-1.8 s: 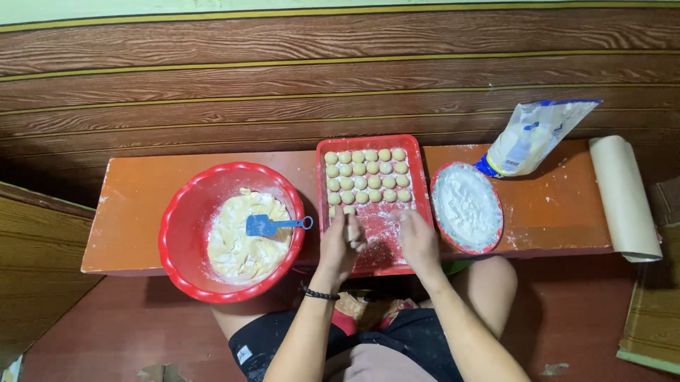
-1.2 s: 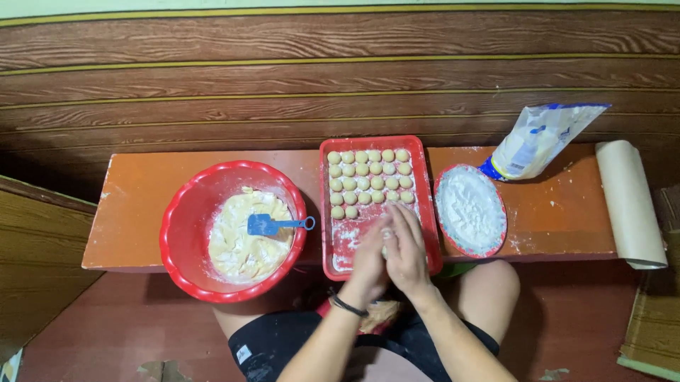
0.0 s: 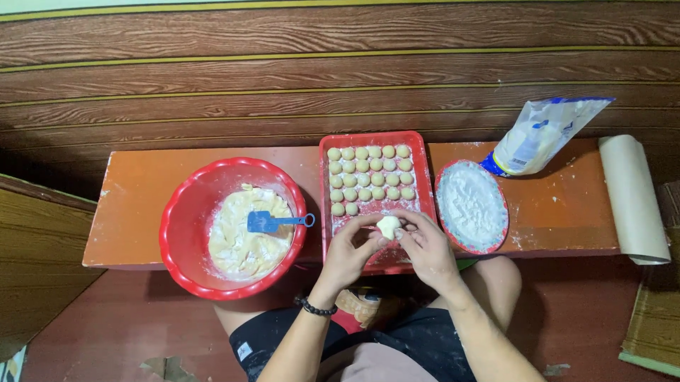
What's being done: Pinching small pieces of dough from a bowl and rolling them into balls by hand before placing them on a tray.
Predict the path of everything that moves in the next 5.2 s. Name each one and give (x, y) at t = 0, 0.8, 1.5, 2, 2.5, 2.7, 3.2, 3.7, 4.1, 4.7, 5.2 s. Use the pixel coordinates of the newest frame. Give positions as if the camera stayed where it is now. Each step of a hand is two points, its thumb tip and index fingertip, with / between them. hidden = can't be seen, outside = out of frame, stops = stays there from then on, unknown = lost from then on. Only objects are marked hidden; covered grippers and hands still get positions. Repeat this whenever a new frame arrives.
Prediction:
small pale dough piece: (389, 226) (375, 228) (383, 234) (384, 232) (383, 232) (384, 234) (388, 236) (391, 231) (393, 225) (392, 230) (384, 240)
left hand: (387, 243)/(382, 219) (383, 232)/(381, 221) (375, 232)/(383, 238) (387, 243)/(388, 242) (391, 240)/(393, 241) (390, 245)/(390, 243) (385, 239)/(385, 239) (381, 238)/(382, 234) (374, 235)/(379, 230) (388, 241)/(378, 218) (373, 231)/(374, 230)
right hand: (395, 231)/(392, 212) (404, 234)/(387, 213) (382, 231)/(370, 239) (376, 225)/(373, 241) (385, 202)/(379, 225) (379, 204)/(374, 226) (390, 228)/(380, 219) (398, 218)/(391, 209) (404, 216)/(396, 207) (392, 224)/(389, 216) (387, 234)/(387, 219)

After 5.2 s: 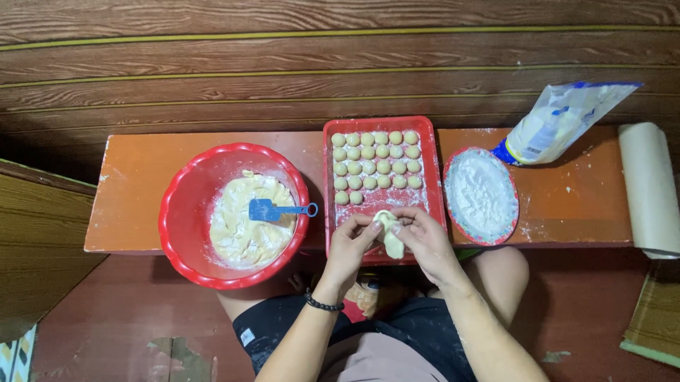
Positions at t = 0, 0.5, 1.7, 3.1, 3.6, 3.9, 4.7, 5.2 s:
left hand: (378, 223)/(379, 222) (374, 223)/(381, 220) (389, 236)/(383, 229) (391, 246)/(393, 243) (393, 250)/(395, 233) (381, 235)/(390, 228) (387, 240)/(383, 224) (382, 240)/(379, 227)
right hand: (392, 227)/(393, 211) (397, 218)/(389, 213) (389, 231)/(387, 219) (399, 219)/(382, 208) (396, 217)/(392, 201) (394, 227)/(382, 216) (395, 236)/(389, 226) (395, 241)/(390, 222)

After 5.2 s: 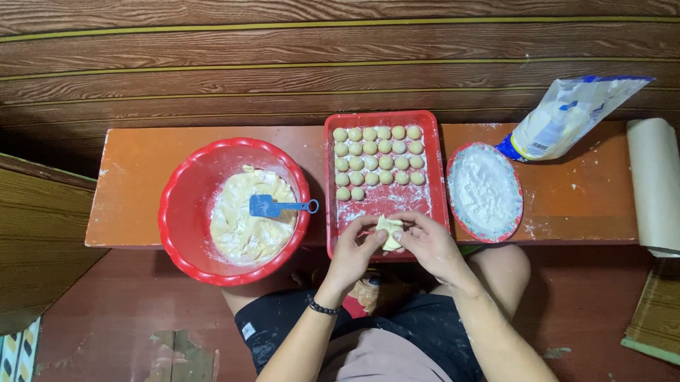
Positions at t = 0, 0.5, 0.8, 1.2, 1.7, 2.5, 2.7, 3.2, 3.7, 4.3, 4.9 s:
small pale dough piece: (390, 233) (393, 236) (390, 231) (389, 227) (389, 220) (389, 206) (390, 206) (384, 222) (384, 228) stops
right hand: (396, 235)/(391, 216) (397, 234)/(391, 224) (401, 234)/(397, 218) (403, 232)/(401, 216) (404, 220)/(404, 210) (389, 223)/(398, 208) (396, 221)/(400, 212) (402, 224)/(398, 215) (396, 228)/(392, 222) (400, 230)/(398, 214) (401, 232)/(403, 213)

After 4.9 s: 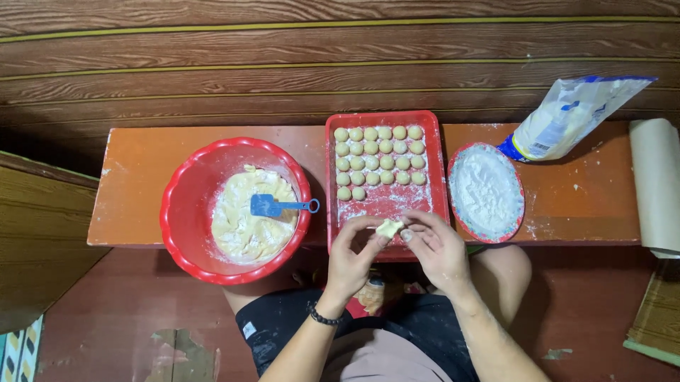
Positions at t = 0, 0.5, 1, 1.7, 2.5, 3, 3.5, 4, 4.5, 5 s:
small pale dough piece: (389, 228) (387, 228) (388, 230) (385, 236) (402, 232) (385, 220) (389, 225) (387, 237) (419, 219) (356, 227)
left hand: (387, 239)/(381, 224) (384, 238)/(379, 217) (388, 242)/(383, 222) (396, 244)/(388, 219) (398, 218)/(407, 225) (391, 214)/(398, 208) (389, 205)/(390, 191) (383, 212)/(379, 195) (336, 214)/(340, 206) (326, 212)/(331, 205)
right hand: (403, 232)/(404, 213) (403, 231)/(396, 222) (401, 233)/(395, 227) (393, 234)/(391, 225) (418, 249)/(414, 230) (425, 247)/(422, 224) (423, 247)/(416, 231) (383, 253)/(386, 232) (426, 222)/(423, 214) (363, 236)/(357, 225)

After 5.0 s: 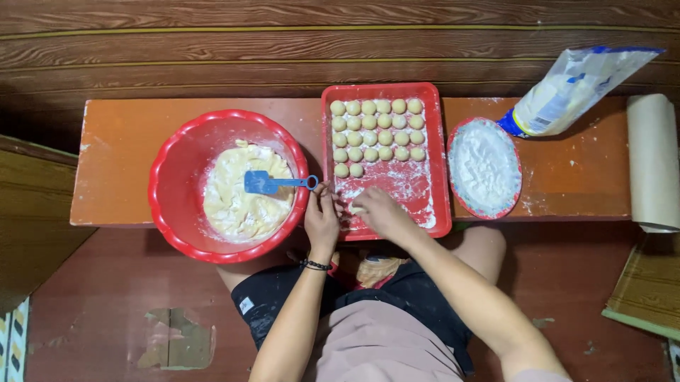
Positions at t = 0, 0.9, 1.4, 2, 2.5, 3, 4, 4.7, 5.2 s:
small pale dough piece: (355, 208) (356, 191) hidden hidden hidden hidden hidden hidden (386, 201)
left hand: (325, 193)/(329, 186) (333, 196)/(336, 185) (341, 179)/(351, 210) (380, 195)/(399, 186) (409, 212)/(413, 191) (361, 180)/(363, 201) (371, 200)/(390, 183) (374, 197)/(402, 187) (375, 192)/(391, 179)
right hand: (361, 216)/(356, 205) (361, 201)/(356, 183) (384, 218)/(377, 204) (393, 184)/(388, 158) (431, 170)/(424, 141) (405, 193)/(404, 168) (391, 197)/(391, 150) (385, 197)/(387, 140) (415, 176)/(405, 158)

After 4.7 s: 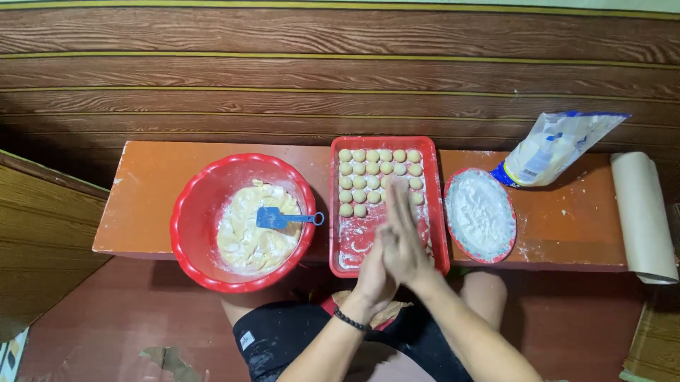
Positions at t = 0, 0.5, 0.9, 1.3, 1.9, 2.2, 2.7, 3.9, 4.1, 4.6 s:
small pale dough piece: hidden (387, 233) (398, 232) (395, 238) (394, 245) (397, 251) (396, 255) (393, 254) (392, 251) (390, 246)
left hand: (375, 229)/(401, 222) (376, 225)/(391, 215) (388, 238)/(391, 220) (382, 236)/(382, 231) (384, 243)/(387, 239) (390, 254)/(393, 245) (394, 260)/(396, 243) (387, 250)/(390, 243) (389, 249)/(386, 244) (385, 247)/(383, 237)
right hand: (383, 227)/(387, 180) (411, 212)/(402, 196) (403, 239)/(401, 223) (394, 248)/(393, 225) (402, 243)/(393, 228) (405, 239)/(393, 233) (399, 250)/(392, 233) (401, 245)/(394, 236) (394, 255)/(388, 236) (399, 249)/(393, 234)

